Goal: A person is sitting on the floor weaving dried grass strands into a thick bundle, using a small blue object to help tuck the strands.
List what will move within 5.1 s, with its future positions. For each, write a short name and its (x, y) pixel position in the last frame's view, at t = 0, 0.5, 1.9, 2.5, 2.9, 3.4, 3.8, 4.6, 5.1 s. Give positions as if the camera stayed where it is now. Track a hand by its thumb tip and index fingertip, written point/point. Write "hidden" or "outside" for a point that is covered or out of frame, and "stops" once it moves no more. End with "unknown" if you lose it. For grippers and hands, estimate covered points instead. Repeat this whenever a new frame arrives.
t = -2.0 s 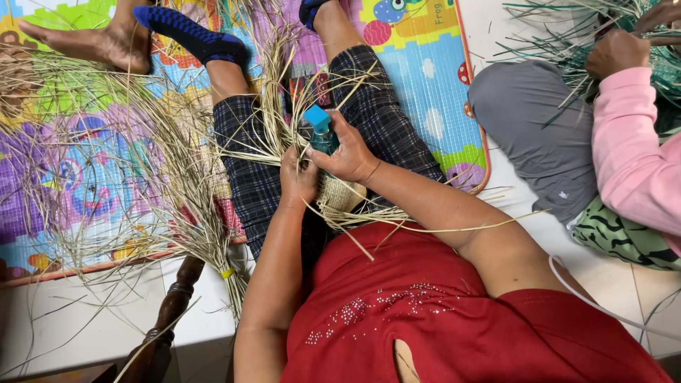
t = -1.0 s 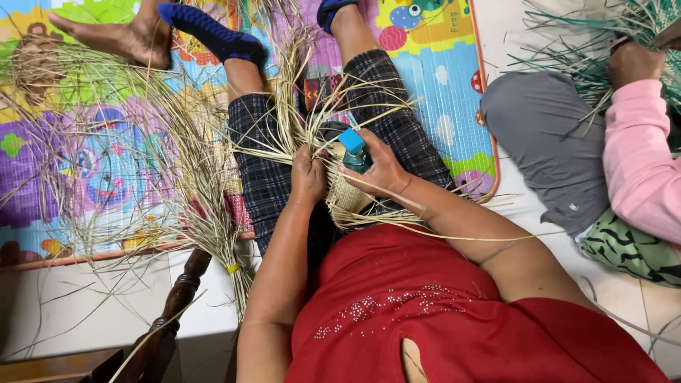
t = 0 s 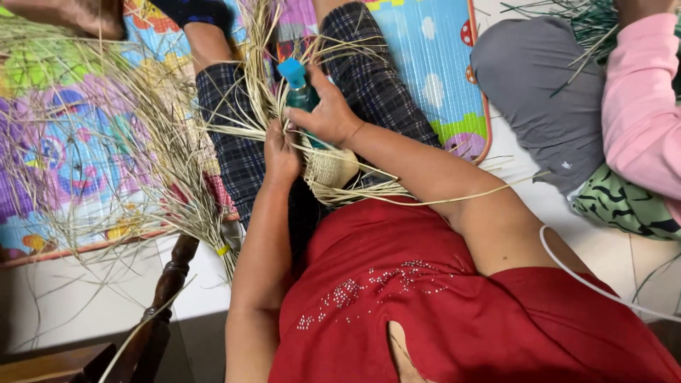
teal bottle with blue square cap: (298, 89) (300, 121) (317, 126) (318, 108) (324, 90) (296, 89) (294, 126) (308, 141) (296, 148)
partly woven straw basket with loose strands: (328, 164) (323, 169) (322, 163) (327, 162) (323, 156) (324, 158) (321, 150) (322, 153) (321, 138)
left hand: (290, 127)/(295, 124) (287, 124)/(298, 125) (294, 125)/(302, 130) (295, 126)/(300, 127) (288, 127)/(295, 120) (287, 125)/(292, 119) (290, 119)/(297, 123) (291, 121)/(299, 121) (284, 113)/(296, 122)
right hand: (290, 112)/(289, 70) (287, 138)/(288, 104) (307, 151)/(310, 109) (298, 134)/(306, 97) (310, 111)/(310, 64) (280, 116)/(287, 76) (287, 146)/(292, 109) (295, 165)/(301, 121) (285, 170)/(287, 125)

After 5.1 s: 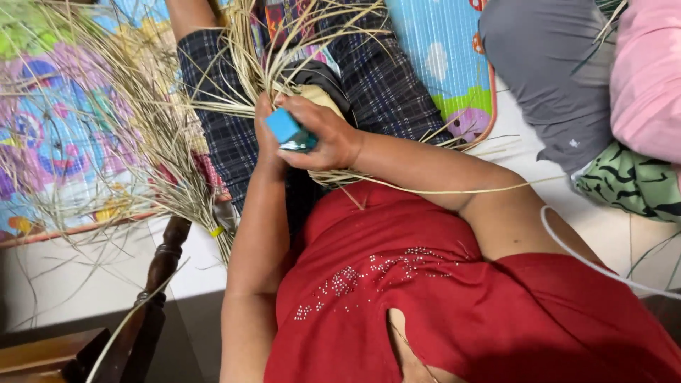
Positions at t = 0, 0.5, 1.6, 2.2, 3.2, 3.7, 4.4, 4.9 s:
teal bottle with blue square cap: (292, 132) (292, 151) (306, 147) (319, 177) (299, 185) (285, 189) (285, 182) (283, 156)
left hand: (277, 95)/(291, 105) (286, 96)/(292, 104) (276, 92)/(284, 97) (275, 98)/(289, 106) (276, 101)/(285, 113) (267, 103)/(278, 113) (274, 100)/(283, 109) (273, 96)/(287, 99)
right hand: (279, 155)/(281, 107) (279, 172)/(275, 131) (301, 157)/(296, 132) (317, 193)/(305, 162) (300, 199)/(284, 167) (285, 202)/(268, 175) (284, 194)/(268, 169) (280, 171)/(274, 143)

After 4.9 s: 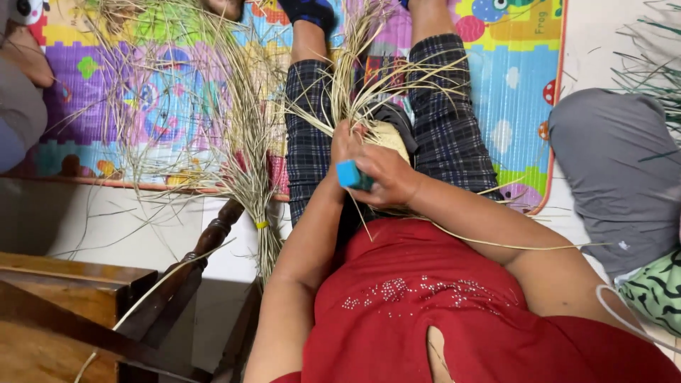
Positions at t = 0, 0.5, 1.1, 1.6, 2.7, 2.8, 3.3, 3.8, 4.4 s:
teal bottle with blue square cap: (355, 176) (377, 161) (367, 199) (375, 224) (356, 233) (374, 227) (353, 221) (343, 208) (352, 159)
partly woven straw basket with loose strands: (381, 149) (379, 165) (378, 160) (375, 168) stops
left hand: (356, 128)/(365, 134) (355, 133)/(364, 140) (353, 132)/(357, 140) (347, 136)/(350, 143) (343, 132)/(348, 144) (347, 134)/(353, 146) (341, 137)/(350, 146) (345, 140)/(350, 147) (349, 134)/(358, 147)
right hand: (347, 188)/(354, 162) (360, 176)/(374, 148) (364, 209)/(361, 183) (385, 231)/(368, 213) (355, 227)/(344, 225) (376, 221)/(364, 219) (367, 227)/(344, 209) (345, 216)/(337, 195) (340, 176)/(355, 144)

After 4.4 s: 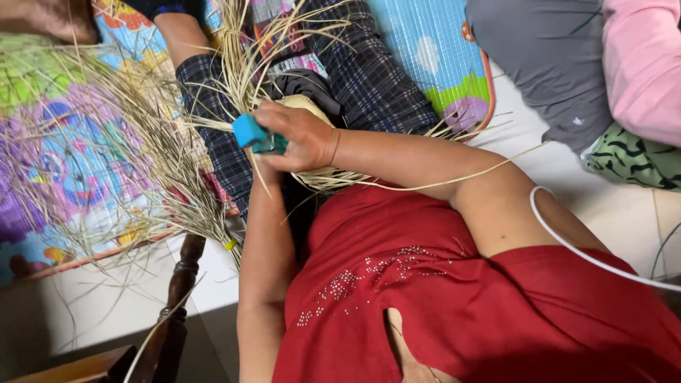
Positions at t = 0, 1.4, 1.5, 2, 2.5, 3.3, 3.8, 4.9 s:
teal bottle with blue square cap: (261, 136) (310, 194) (296, 199) (313, 194) (321, 194) (290, 168) (372, 88) (480, 80)
partly woven straw basket with loose strands: (303, 126) (303, 127) (307, 123) (306, 122) (309, 123) (306, 120) (312, 130) (314, 117)
left hand: (259, 103)/(276, 113) (256, 109)/(268, 115) (256, 107)/(267, 112) (258, 102)/(271, 111) (258, 102)/(273, 112) (262, 111)/(277, 109) (269, 114)/(276, 105) (347, 178)/(356, 166)
right hand: (258, 158)/(254, 119) (328, 194)/(298, 182) (307, 194)/(285, 185) (331, 188)/(301, 182) (335, 187)/(309, 183) (297, 175)/(281, 152) (363, 101)/(369, 76) (458, 88)/(494, 53)

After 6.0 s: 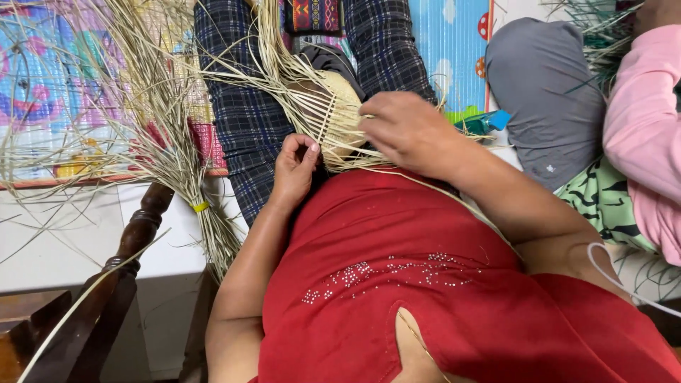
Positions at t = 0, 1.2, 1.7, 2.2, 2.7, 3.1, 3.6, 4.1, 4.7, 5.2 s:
partly woven straw basket with loose strands: (330, 119) (320, 122) (318, 126) (324, 125) (327, 116) (331, 107) (328, 107) (338, 106) (339, 111) (338, 115)
left hand: (316, 145)/(314, 147) (322, 148)/(315, 137) (319, 146)/(314, 137) (310, 125)/(299, 115) (304, 137)/(301, 135) (309, 141)/(308, 134) (324, 144)/(322, 144) stops
right hand: (367, 132)/(356, 123) (340, 146)/(326, 137) (324, 142)/(325, 141) (318, 146)/(320, 135) (319, 135)/(324, 132) (317, 139)/(320, 134) (326, 158)/(335, 154) (343, 159)/(352, 164) (345, 154)/(355, 151) (349, 163)/(357, 158)

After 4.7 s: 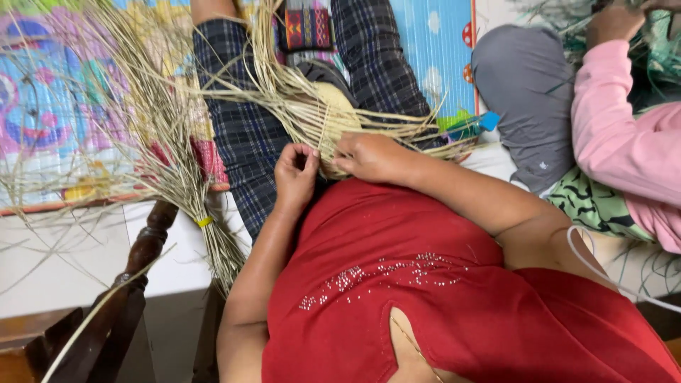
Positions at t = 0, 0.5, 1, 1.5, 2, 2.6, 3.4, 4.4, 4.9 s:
left hand: (318, 153)/(313, 156) (317, 155)/(315, 156) (319, 157)/(319, 158) (319, 155)/(314, 154) (323, 160)/(309, 143) (320, 157)/(313, 154) (319, 152)/(309, 147) (326, 156)/(307, 140) (322, 155)/(295, 132)
right hand: (336, 164)/(345, 160) (340, 172)/(347, 167) (345, 172)/(343, 168) (350, 168)/(343, 167) (273, 140)/(250, 131) (330, 160)/(324, 155) (344, 166)/(345, 163) (285, 132)/(274, 128) (328, 151)/(325, 149)

